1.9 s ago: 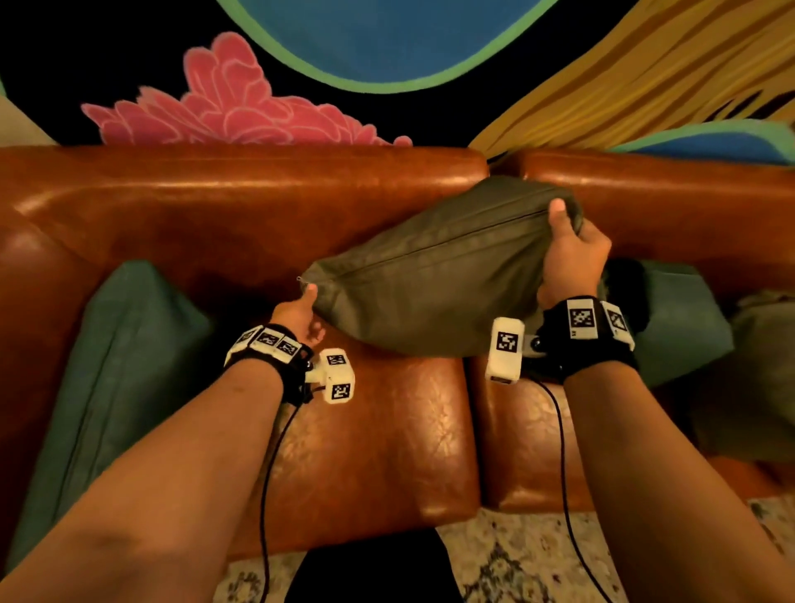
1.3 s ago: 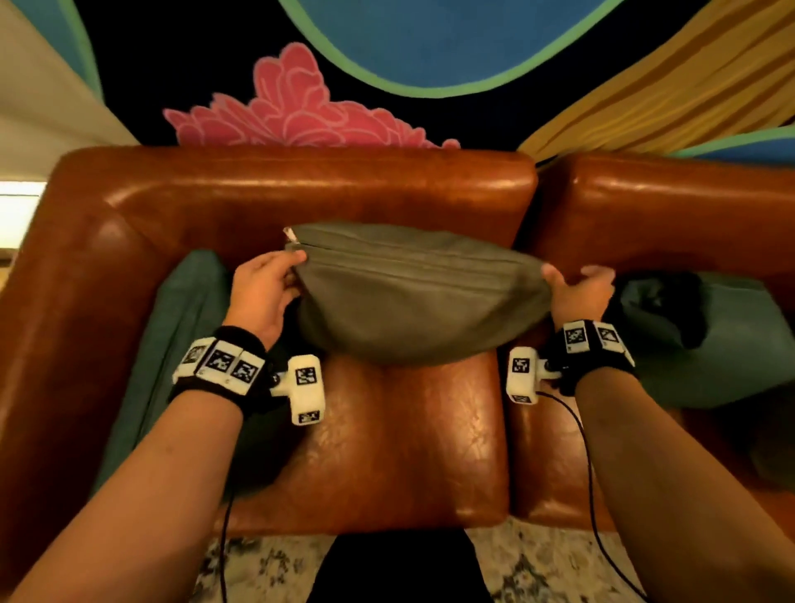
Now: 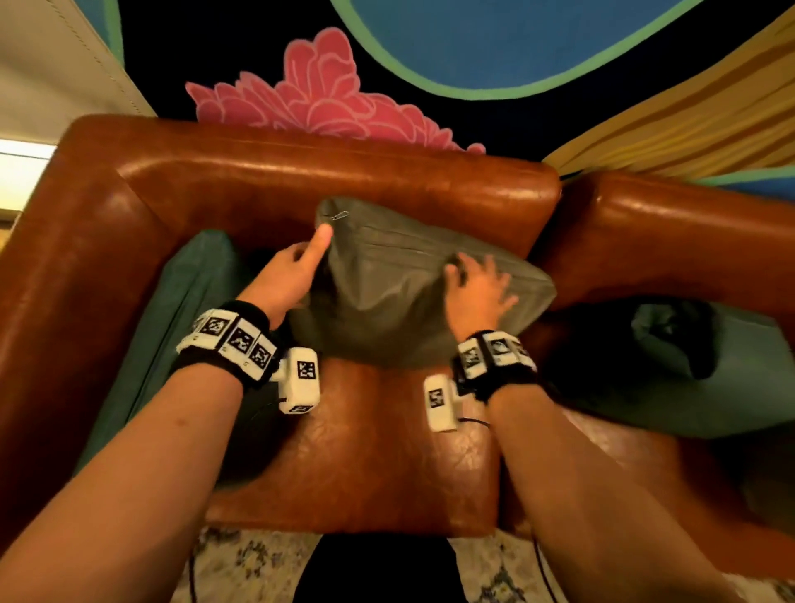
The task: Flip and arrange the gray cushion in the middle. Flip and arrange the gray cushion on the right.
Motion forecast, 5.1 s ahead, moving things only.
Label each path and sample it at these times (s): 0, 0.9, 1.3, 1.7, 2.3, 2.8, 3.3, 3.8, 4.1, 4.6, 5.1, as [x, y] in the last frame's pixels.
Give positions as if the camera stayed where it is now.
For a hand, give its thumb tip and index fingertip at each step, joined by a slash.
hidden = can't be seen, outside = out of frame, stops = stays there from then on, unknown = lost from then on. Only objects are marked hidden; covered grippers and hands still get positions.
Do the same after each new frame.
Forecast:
gray zippered cushion: [410, 286] [379, 288] [387, 291] [375, 297] [388, 296] [385, 297] [384, 298] [386, 299] [383, 298] [389, 297] [409, 304]
left hand: [330, 223]/[337, 245] [262, 257]/[259, 261] [268, 240]/[264, 259] [253, 249]/[240, 245] [272, 250]/[278, 265] [262, 248]/[259, 264] [249, 243]/[245, 256] [251, 256]/[250, 265] [233, 257]/[232, 267] [297, 313]/[281, 274] [370, 274]/[366, 260]
right hand: [444, 266]/[456, 253] [493, 267]/[506, 272] [508, 256]/[511, 265] [474, 262]/[497, 232] [518, 277]/[533, 269] [526, 270]/[537, 264] [496, 278]/[520, 260] [520, 278]/[528, 277] [524, 277]/[535, 275] [443, 312]/[459, 277] [725, 437]/[767, 428]

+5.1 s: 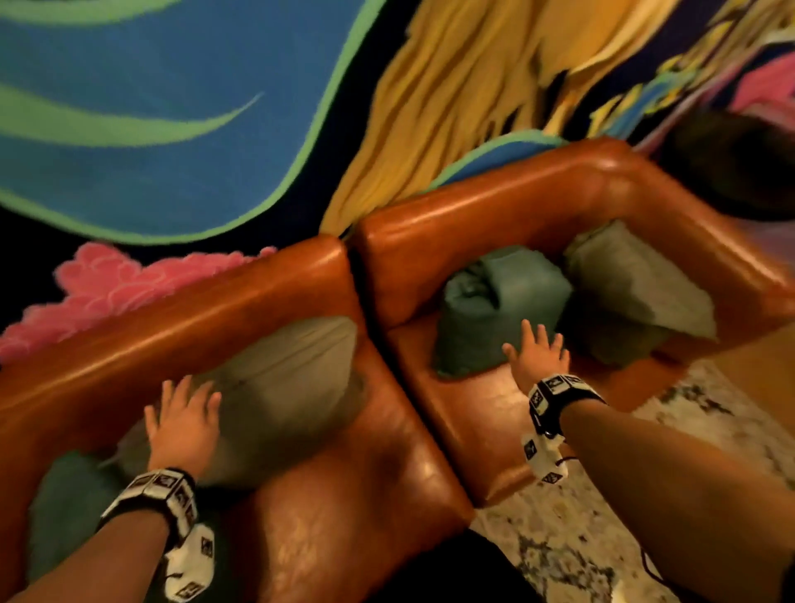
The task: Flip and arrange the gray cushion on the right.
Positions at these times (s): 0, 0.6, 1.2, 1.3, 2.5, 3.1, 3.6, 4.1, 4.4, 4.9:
gray zippered cushion: [636, 293] [636, 293] [629, 279] [624, 283] [655, 272] [657, 267] [682, 235] [634, 267] [627, 267] [651, 256]
left hand: [213, 402]/[209, 391] [544, 287]/[534, 287] [591, 228]/[584, 240] [584, 239]/[580, 248] [614, 196]/[592, 217] [616, 200]/[596, 197] [677, 167]/[648, 179] [623, 206]/[606, 216] [620, 197]/[596, 212] [613, 184]/[585, 199]
right hand: [505, 343]/[524, 321] [701, 330]/[720, 321] [703, 315]/[702, 320] [697, 314]/[691, 319] [748, 289]/[743, 312] [749, 278]/[762, 301] [777, 266]/[772, 271] [688, 295]/[689, 300] [686, 298]/[678, 305] [742, 268]/[747, 281]

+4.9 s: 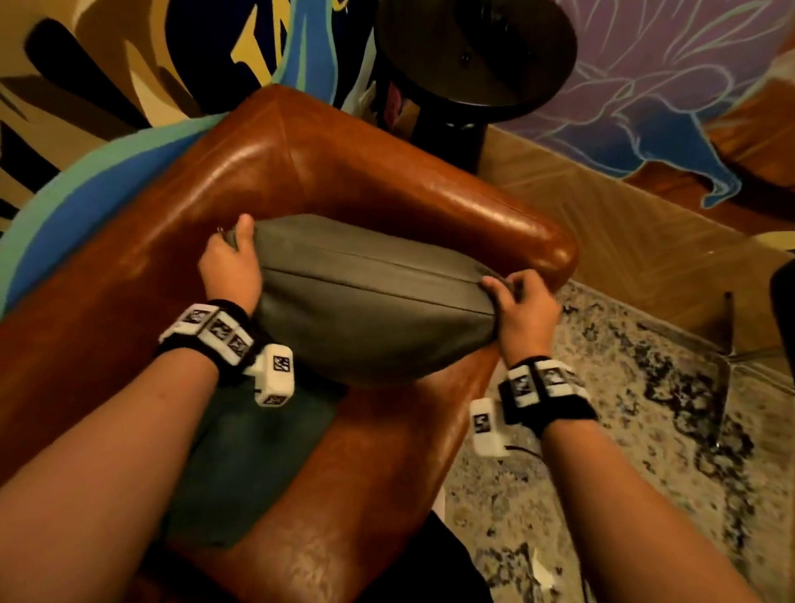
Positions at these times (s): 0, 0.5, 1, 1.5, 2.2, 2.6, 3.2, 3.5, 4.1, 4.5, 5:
gray zippered cushion: [370, 298] [380, 309] [404, 306] [380, 314] [389, 306] [399, 358] [401, 323] [417, 313] [408, 325] [398, 321] [423, 303]
left hand: [253, 218]/[242, 244] [266, 237]/[258, 264] [293, 239]/[279, 255] [273, 245]/[273, 263] [412, 208]/[414, 205] [334, 292]/[310, 297] [300, 222]/[297, 244] [401, 206]/[385, 207] [329, 277]/[319, 289] [281, 256]/[278, 286] [353, 221]/[353, 242]
right hand: [481, 279]/[495, 292] [507, 280]/[523, 305] [319, 310]/[327, 269] [503, 284]/[508, 304] [421, 232]/[443, 196] [463, 324]/[471, 338] [519, 327]/[535, 360] [361, 285]/[407, 237] [512, 279]/[504, 290] [513, 270]/[511, 302] [347, 249]/[347, 235]

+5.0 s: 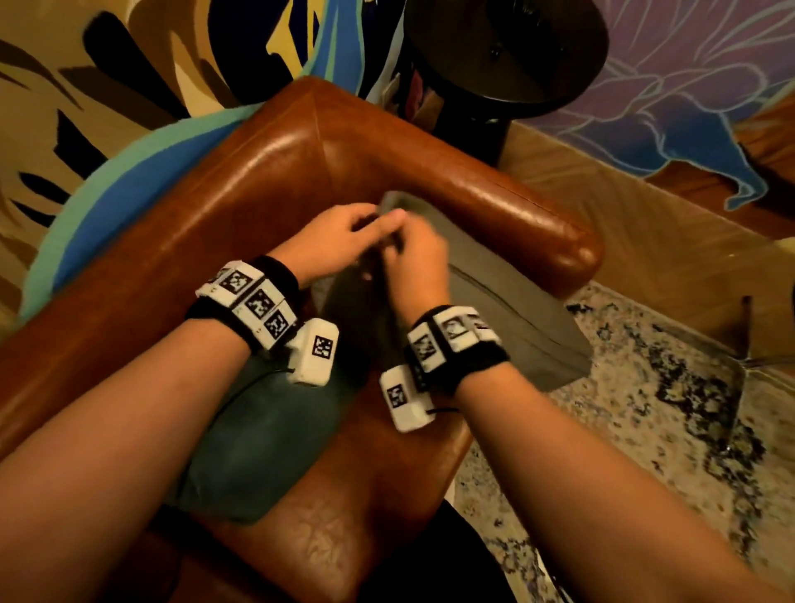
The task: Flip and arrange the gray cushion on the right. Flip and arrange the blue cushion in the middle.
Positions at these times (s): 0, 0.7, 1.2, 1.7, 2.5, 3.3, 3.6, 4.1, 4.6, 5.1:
gray zippered cushion: [460, 298] [397, 303] [389, 300] [397, 304] [394, 300] [389, 300] [381, 302] stops
teal blue cushion: [267, 429] [267, 429] [267, 429] [267, 429] [267, 429] [267, 429] [267, 429] [246, 422] [250, 431] [131, 477]
left hand: [393, 217]/[390, 236] [300, 230]/[295, 247] [284, 235]/[264, 252] [294, 243]/[290, 252] [284, 218]/[285, 238] [276, 317]/[272, 284] [143, 407]/[140, 401] [183, 455]/[194, 466] [185, 484]/[188, 499] outside
right hand: [385, 243]/[385, 229] [493, 342]/[501, 319] [498, 311]/[501, 310] [390, 330]/[397, 293] [519, 322]/[532, 338] [398, 313]/[444, 287] [314, 320]/[304, 301] [271, 342]/[277, 336] [289, 365]/[297, 360] [198, 336]/[220, 307]

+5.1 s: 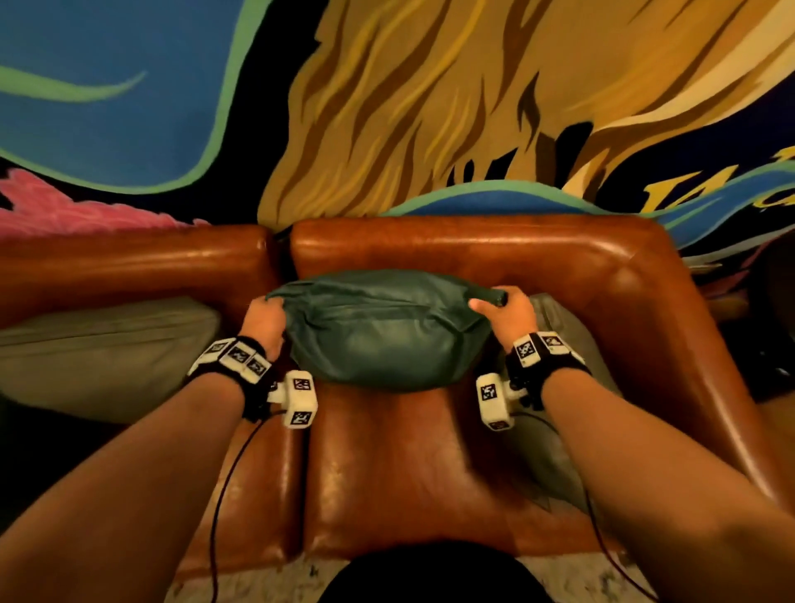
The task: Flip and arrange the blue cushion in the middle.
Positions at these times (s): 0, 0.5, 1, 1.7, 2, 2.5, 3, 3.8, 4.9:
teal blue cushion: [388, 328] [391, 319] [396, 299] [406, 294] [408, 335] [360, 333] [395, 323] [405, 339] [361, 322]
left hand: [279, 302]/[286, 307] [309, 236]/[299, 265] [292, 229]/[269, 257] [357, 312]/[337, 250] [356, 282]/[352, 290] [258, 280]/[259, 302] [282, 264]/[275, 276] [317, 328]/[311, 341] [288, 303]/[267, 309]
right hand: [472, 301]/[490, 298] [469, 245]/[477, 273] [504, 245]/[514, 255] [438, 206]/[451, 208] [359, 263]/[353, 259] [458, 300]/[469, 314] [504, 258]/[515, 279] [363, 355]/[363, 323] [430, 265]/[438, 284]

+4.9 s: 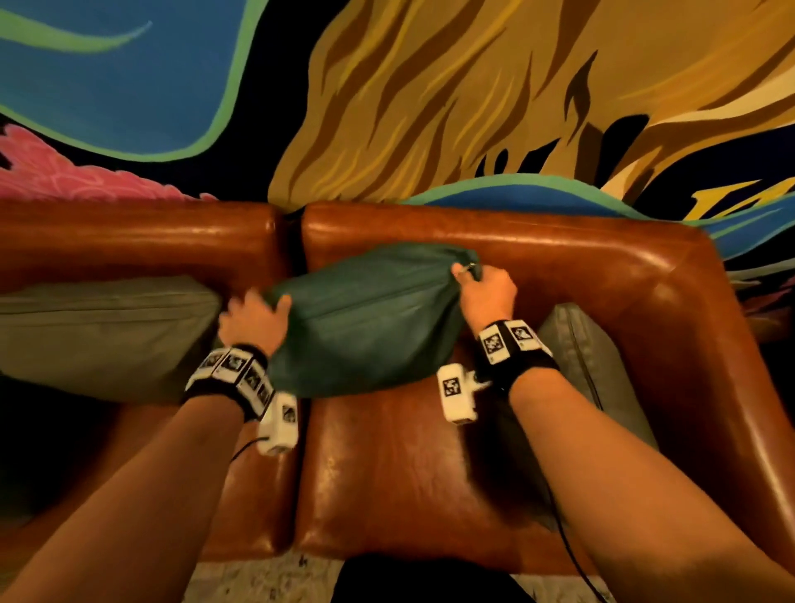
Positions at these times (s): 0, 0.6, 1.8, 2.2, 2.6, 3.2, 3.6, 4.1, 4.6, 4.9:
teal blue cushion: [370, 321] [406, 344] [392, 354] [394, 343] [417, 338] [366, 357] [414, 354] [425, 350] [415, 354] [420, 353]
left hand: [292, 293]/[270, 297] [320, 325]/[314, 352] [298, 346]/[292, 377] [280, 332]/[274, 361] [337, 297]/[339, 320] [267, 348]/[261, 372] [302, 312]/[305, 327] [328, 323]/[327, 333] [324, 318]/[319, 342] [320, 321]/[312, 343]
right hand: [452, 263]/[458, 284] [498, 295]/[502, 310] [460, 296]/[466, 313] [464, 278]/[489, 303] [322, 333]/[334, 325] [450, 336]/[463, 309] [518, 323]/[535, 324] [389, 359]/[388, 325] [518, 326]/[532, 338] [527, 321]/[532, 330]

